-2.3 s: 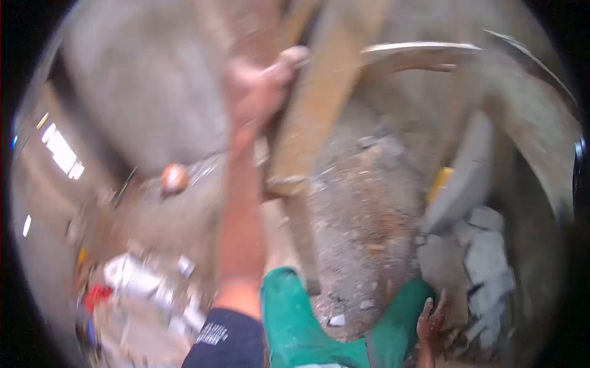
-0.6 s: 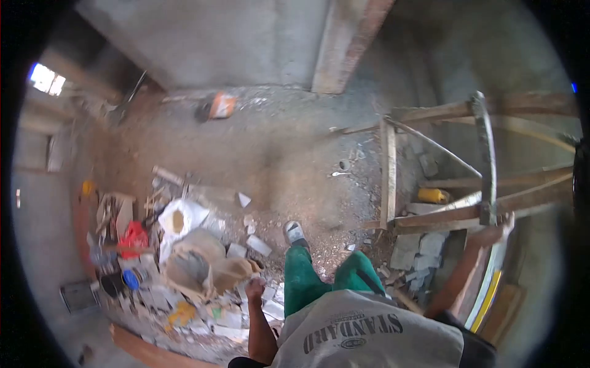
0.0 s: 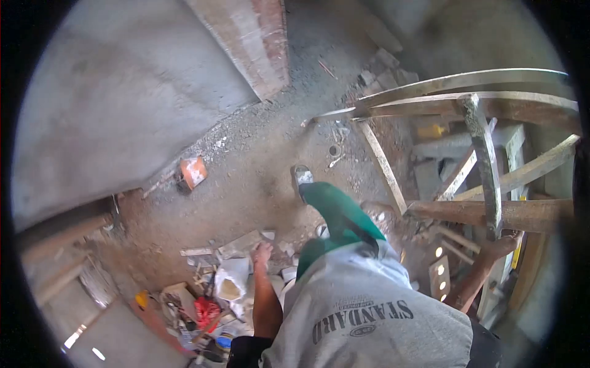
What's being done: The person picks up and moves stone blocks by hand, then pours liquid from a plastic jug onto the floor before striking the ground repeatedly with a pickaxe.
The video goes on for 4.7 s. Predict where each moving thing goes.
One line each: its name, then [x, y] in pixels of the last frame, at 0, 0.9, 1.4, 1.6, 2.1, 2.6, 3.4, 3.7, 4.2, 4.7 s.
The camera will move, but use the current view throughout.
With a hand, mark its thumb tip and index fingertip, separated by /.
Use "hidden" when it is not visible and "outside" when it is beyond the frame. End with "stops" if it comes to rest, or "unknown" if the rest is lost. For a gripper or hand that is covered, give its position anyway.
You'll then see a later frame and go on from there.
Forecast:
oblong gray stone block: hidden [387, 58] [387, 58] [387, 58] [387, 58] [387, 58] [391, 63] [392, 60] [382, 48] [390, 71]
left hand: [262, 242]/[263, 241] [277, 46]/[278, 50] [330, 31]/[329, 36] [337, 16]/[335, 20] [354, 12]/[351, 14] outside/[367, 0] [388, 62]/[392, 57] [389, 58]/[393, 55] [386, 48]/[386, 48] [395, 70]/[392, 70]
right hand: [505, 216]/[517, 214] [502, 240]/[502, 236] [482, 253]/[481, 251] [465, 260]/[463, 258] [427, 265]/[422, 263] [339, 85]/[331, 86] [389, 86]/[382, 91] [391, 81]/[389, 82] [386, 89]/[382, 91] [419, 131]/[412, 134]

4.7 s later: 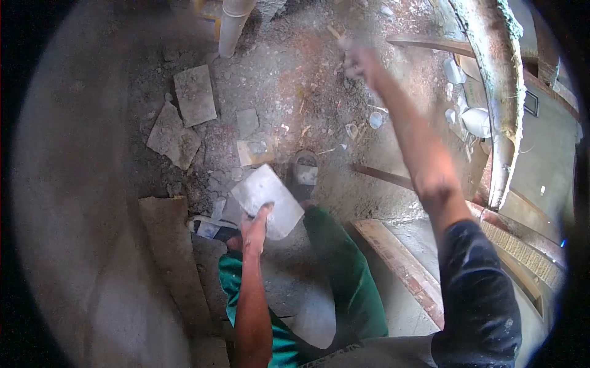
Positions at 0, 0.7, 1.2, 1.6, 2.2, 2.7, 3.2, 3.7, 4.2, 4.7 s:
oblong gray stone block: [267, 201] [340, 21] hidden hidden hidden hidden hidden hidden hidden hidden
rectangular stone slab: [195, 95] [195, 95] [195, 95] [194, 113] [313, 55] hidden hidden hidden hidden hidden
large jagged stone slab: [173, 135] [173, 135] [173, 135] [180, 145] [194, 161] [199, 221] [260, 196] [341, 11] [312, 14] [312, 14]
small flat stone shard: [254, 178] [254, 178] [254, 178] [254, 178] [254, 178] [267, 191] [302, 157] hidden hidden hidden
left hand: [270, 206]/[259, 198] [232, 181]/[224, 185] [173, 133]/[148, 126] [167, 142]/[147, 141] [180, 168]/[178, 167] [196, 226]/[187, 227] [255, 200]/[244, 201] [363, 61]/[320, 44] [212, 258]/[212, 259] [166, 208]/[158, 198]
right hand: [342, 45]/[345, 53] [357, 31]/[343, 38] [198, 101]/[203, 102] [201, 118]/[202, 106] [329, 51]/[320, 53] [260, 185]/[257, 167] [310, 162]/[313, 164] [369, 27]/[357, 28] [262, 234]/[263, 229] [178, 199]/[166, 195]

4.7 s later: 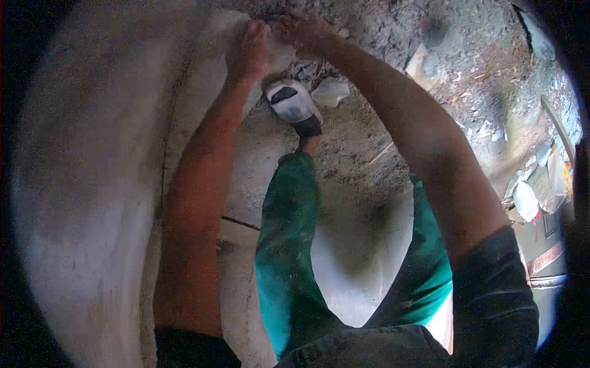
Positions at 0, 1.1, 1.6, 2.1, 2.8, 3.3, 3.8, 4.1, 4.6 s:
small squarish gray stone piece: [435, 32] [434, 33] [476, 73] hidden hidden hidden hidden hidden hidden
small pale stone fragment: [330, 91] [322, 85] [333, 105] [508, 136] [515, 64] stops
left hand: [269, 48]/[265, 25] [350, 97]/[331, 81] [362, 110]/[360, 110] [554, 207]/[552, 182] [221, 298]/[225, 286] [262, 298]/[260, 274] [384, 324]/[386, 317] [373, 327]/[376, 317] [352, 246]/[352, 227]
right hand: [293, 48]/[276, 30] [436, 43]/[435, 33] [447, 86]/[460, 64] [543, 157]/[550, 157] [390, 275]/[407, 254] unknown

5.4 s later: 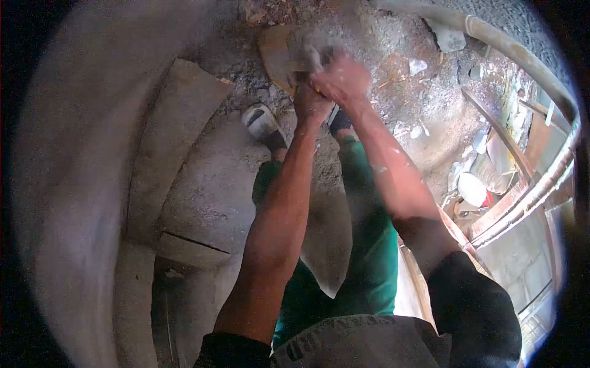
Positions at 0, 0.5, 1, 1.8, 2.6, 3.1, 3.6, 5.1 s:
left hand: [333, 80]/[319, 72] [330, 85]/[315, 67] [337, 87]/[319, 71] [318, 82]/[305, 73] [325, 82]/[313, 71] [328, 83]/[318, 72] [330, 84]/[321, 76] [325, 82]/[319, 74]
right hand: [315, 64]/[329, 61] [301, 52]/[320, 41] [305, 45]/[320, 37] [311, 39]/[313, 21] [299, 54]/[316, 47] [301, 56]/[306, 48] [305, 54]/[306, 44] [306, 66]/[314, 58]

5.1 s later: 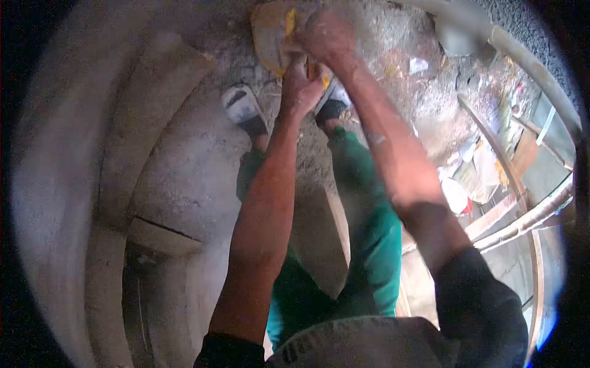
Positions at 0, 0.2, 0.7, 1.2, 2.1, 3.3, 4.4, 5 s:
yellow plastic jug: [286, 41] [286, 43] [286, 40] [282, 38] [279, 38] [324, 59] [405, 309] [432, 319]
yellow jug cap: hidden hidden [347, 34] [354, 111] hidden [311, 17] [418, 293] [438, 313]
left hand: [322, 64]/[316, 55] [323, 65]/[314, 58] [313, 59]/[302, 56] [296, 55]/[290, 57] [315, 55]/[299, 57] [331, 62]/[317, 71] [395, 323]/[398, 310] [433, 325]/[433, 320]
right hand: [303, 41]/[314, 34] [312, 41]/[318, 27] [338, 31]/[345, 12] [353, 120]/[358, 100] [303, 32]/[306, 23] [410, 209]/[411, 210] [393, 337]/[389, 335] [398, 338]/[397, 335]

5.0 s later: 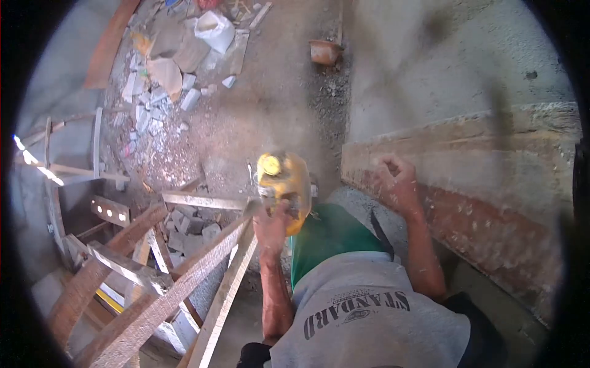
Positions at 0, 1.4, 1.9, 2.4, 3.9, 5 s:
yellow plastic jug: [285, 190] [147, 120] [150, 146] [158, 165] [100, 216] [81, 186]
yellow jug cap: [269, 165] [131, 129] [141, 166] [159, 178] [100, 221] hidden
left hand: [285, 204]/[283, 204] [142, 120]/[151, 123] [146, 148]/[154, 149] [158, 160]/[164, 157] [98, 215]/[103, 217] [80, 183]/[82, 183]
right hand: [379, 165]/[377, 165] [313, 28]/[319, 29] outside [127, 51]/[127, 50] [33, 162]/[33, 155] [38, 163]/[35, 160]

